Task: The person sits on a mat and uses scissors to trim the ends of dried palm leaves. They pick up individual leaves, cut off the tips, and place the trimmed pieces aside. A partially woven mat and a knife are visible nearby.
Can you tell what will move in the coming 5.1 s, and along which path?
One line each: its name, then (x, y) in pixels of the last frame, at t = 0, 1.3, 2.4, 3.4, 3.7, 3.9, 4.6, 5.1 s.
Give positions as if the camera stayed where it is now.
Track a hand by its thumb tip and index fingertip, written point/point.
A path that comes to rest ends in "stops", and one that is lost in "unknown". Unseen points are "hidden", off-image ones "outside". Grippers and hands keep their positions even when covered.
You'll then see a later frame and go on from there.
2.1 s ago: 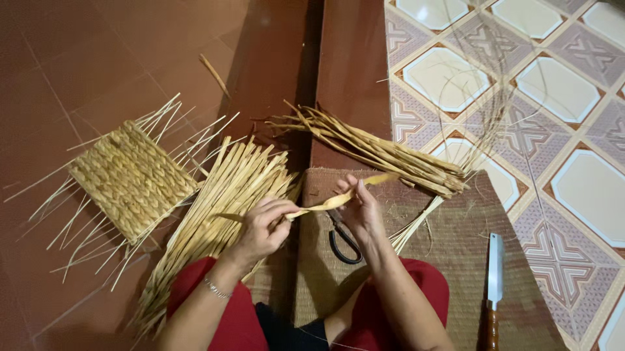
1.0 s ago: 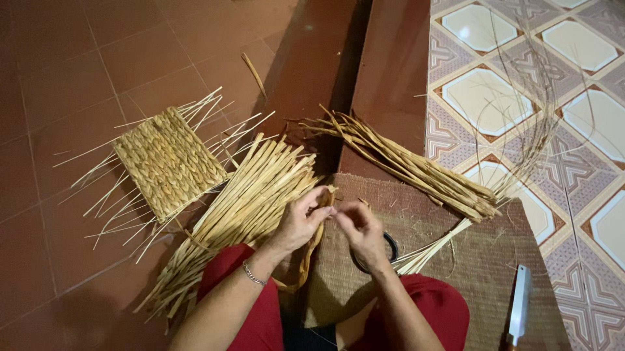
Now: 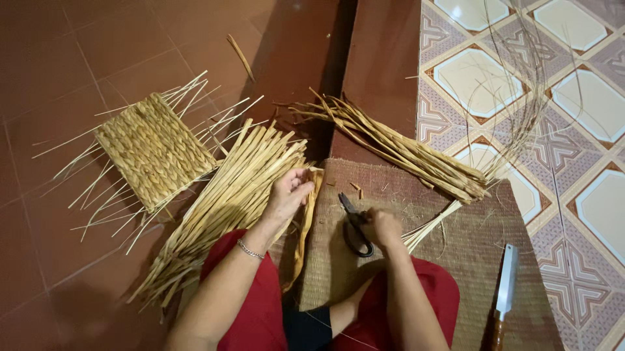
black-handled scissors: (355, 224) (333, 220) (334, 221) (338, 222) (335, 223) (343, 217) (349, 232) (349, 232)
dried palm leaf: (305, 229) (312, 220) (315, 223) (311, 231) (312, 231) (313, 231) (314, 219) (340, 206)
left hand: (313, 183)/(314, 175) (311, 176)/(313, 179) (314, 179)/(314, 186) (318, 185)/(317, 186) (317, 184)/(317, 187) (317, 187)/(319, 191) (333, 203)/(333, 182) (340, 209)/(340, 214)
right hand: (361, 222)/(369, 214) (321, 227)/(335, 189) (324, 221)/(331, 194) (328, 221)/(333, 196) (326, 219)/(330, 202) (334, 213)/(334, 199) (346, 203)/(345, 188) (386, 188)/(383, 197)

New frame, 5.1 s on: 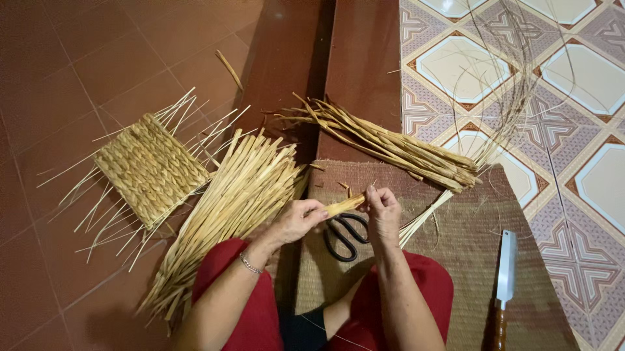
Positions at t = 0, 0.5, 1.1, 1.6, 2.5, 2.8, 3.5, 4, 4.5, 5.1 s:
dried palm leaf: (327, 211) (305, 202) (305, 199) (385, 146) hidden hidden hidden hidden hidden hidden
dried palm leaf: hidden hidden hidden hidden hidden (248, 209) (302, 228) (304, 233) (306, 216) (306, 219)
dried palm leaf: hidden hidden hidden hidden hidden hidden hidden (254, 200) (287, 186) (297, 185)
left hand: (326, 213)/(329, 218) (310, 200)/(313, 199) (267, 205)/(264, 213) (319, 130)/(326, 119) (249, 221)/(250, 217) (258, 207)/(259, 211) (267, 215)/(259, 229) (254, 208)/(253, 202) (276, 196)/(283, 191) (287, 182)/(292, 177)
right hand: (371, 188)/(370, 197) (346, 202)/(338, 186) (382, 197)/(376, 195) (449, 180)/(451, 175) (363, 181)/(361, 177) (338, 197)/(333, 197) (347, 193)/(339, 197) (336, 197)/(333, 194) (348, 181)/(346, 170) (348, 205)/(341, 212)

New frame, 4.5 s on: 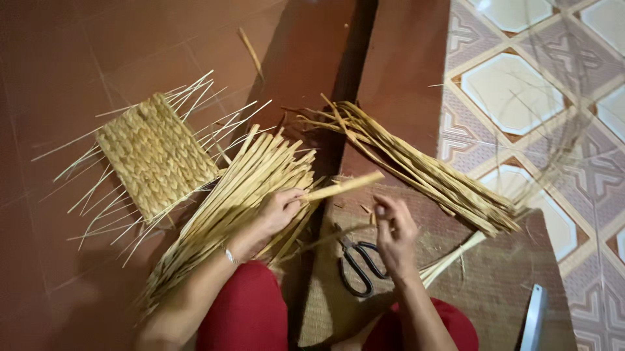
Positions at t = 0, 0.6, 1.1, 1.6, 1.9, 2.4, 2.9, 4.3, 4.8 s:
dried palm leaf: (327, 239) (324, 235) (323, 248) (322, 243) (324, 241) (328, 240) hidden (332, 242) (352, 249)
dried palm leaf: (308, 196) (322, 204) (317, 204) (322, 233) (322, 219) (326, 234) (343, 236) (338, 218) (341, 227)
left hand: (295, 205)/(304, 201) (313, 202)/(319, 197) (321, 212)/(317, 205) (319, 230)/(311, 242) (327, 232)/(324, 222) (325, 232)/(323, 236) (344, 250)/(354, 230) (327, 216)/(336, 212) (350, 240)/(351, 227)
right hand: (379, 207)/(379, 195) (374, 231)/(365, 238) (352, 240)/(346, 242) (365, 238)/(362, 244) (354, 240)/(345, 233) (354, 243)/(347, 245) (363, 236)/(356, 235) (387, 227)/(384, 226) (376, 230)/(375, 229)

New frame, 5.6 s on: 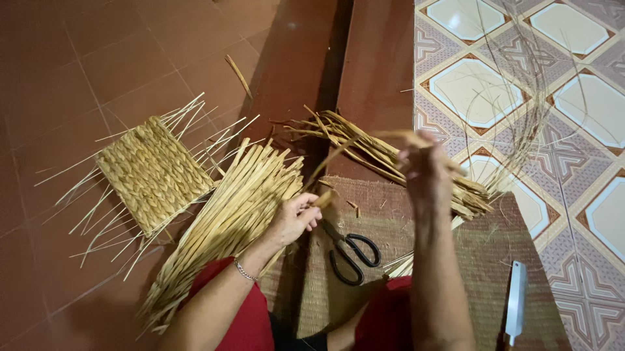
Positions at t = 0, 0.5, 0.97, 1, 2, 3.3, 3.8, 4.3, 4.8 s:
black-handled scissors: (349, 252) (349, 252) (349, 252) (349, 252) (344, 246) (339, 244) (336, 249) (338, 247) (341, 252)
dried palm leaf: (344, 146) (363, 162) stops
dried palm leaf: (311, 210) (310, 211) (318, 241) (317, 241) (311, 235) (319, 230) (319, 231) (320, 233) (319, 237)
left hand: (319, 211)/(324, 207) (319, 205)/(319, 199) (329, 210)/(332, 205) (329, 210)/(332, 205) (317, 195)/(319, 196) (321, 195)/(322, 198) (320, 194)/(322, 200) (324, 197)/(325, 202) (328, 205)/(326, 209)
right hand: (437, 141)/(418, 135) (447, 191)/(439, 188) (341, 210)/(340, 202) (340, 209)/(339, 203) (352, 252)/(351, 230) (327, 248)/(338, 206) (322, 247)/(336, 211) (328, 237)/(338, 209) (331, 237)/(339, 210)

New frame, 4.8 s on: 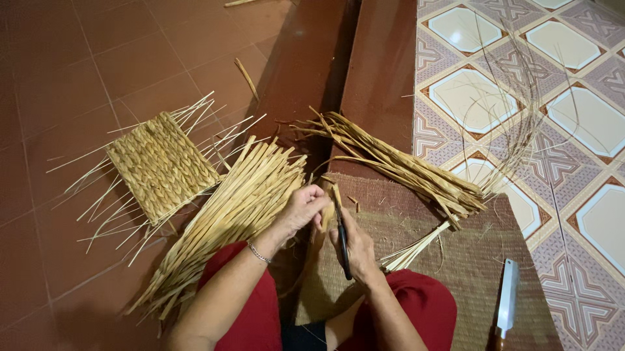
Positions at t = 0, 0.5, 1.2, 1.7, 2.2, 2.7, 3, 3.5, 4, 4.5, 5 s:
dried palm leaf: (320, 229) (315, 230) (325, 228) (338, 211) (321, 205) (326, 206) (324, 212) (323, 217) (331, 217) (329, 215) (315, 205)
left hand: (330, 199)/(328, 204) (325, 193)/(320, 197) (345, 215)/(342, 207) (315, 216)/(315, 220) (310, 202)/(316, 194) (314, 199)/(313, 204) (321, 222)/(316, 223) (319, 214)/(316, 222) (331, 222)/(337, 207) (330, 212)/(328, 214) (305, 206)/(306, 204)
right hand: (333, 228)/(341, 203) (340, 227)/(351, 214) (360, 210)/(353, 204) (448, 204)/(442, 203) (355, 224)/(344, 211) (350, 221)/(343, 219) (346, 215)/(341, 209) (345, 216)/(342, 212) (342, 216)/(343, 218) (338, 215)/(338, 214) (362, 208)/(361, 194)

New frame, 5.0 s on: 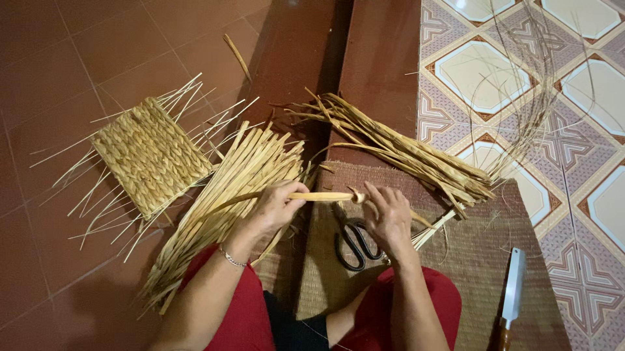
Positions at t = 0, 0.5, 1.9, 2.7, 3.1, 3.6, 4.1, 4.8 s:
dried palm leaf: (317, 197) (320, 194) (337, 206) (326, 186) (331, 201) (323, 192) (342, 167) (408, 157)
left hand: (306, 198)/(308, 197) (307, 192)/(309, 185) (338, 214)/(343, 201) (311, 190)/(316, 184) (296, 209)/(305, 201) (262, 192)/(261, 190) (273, 149)/(272, 148) (335, 158)/(334, 145)
right hand: (367, 200)/(366, 185) (346, 210)/(345, 209) (348, 210)/(349, 208) (359, 200)/(347, 202) (417, 188)/(400, 183) (420, 189)/(410, 185) (453, 193)/(450, 193) (480, 198)/(500, 194)

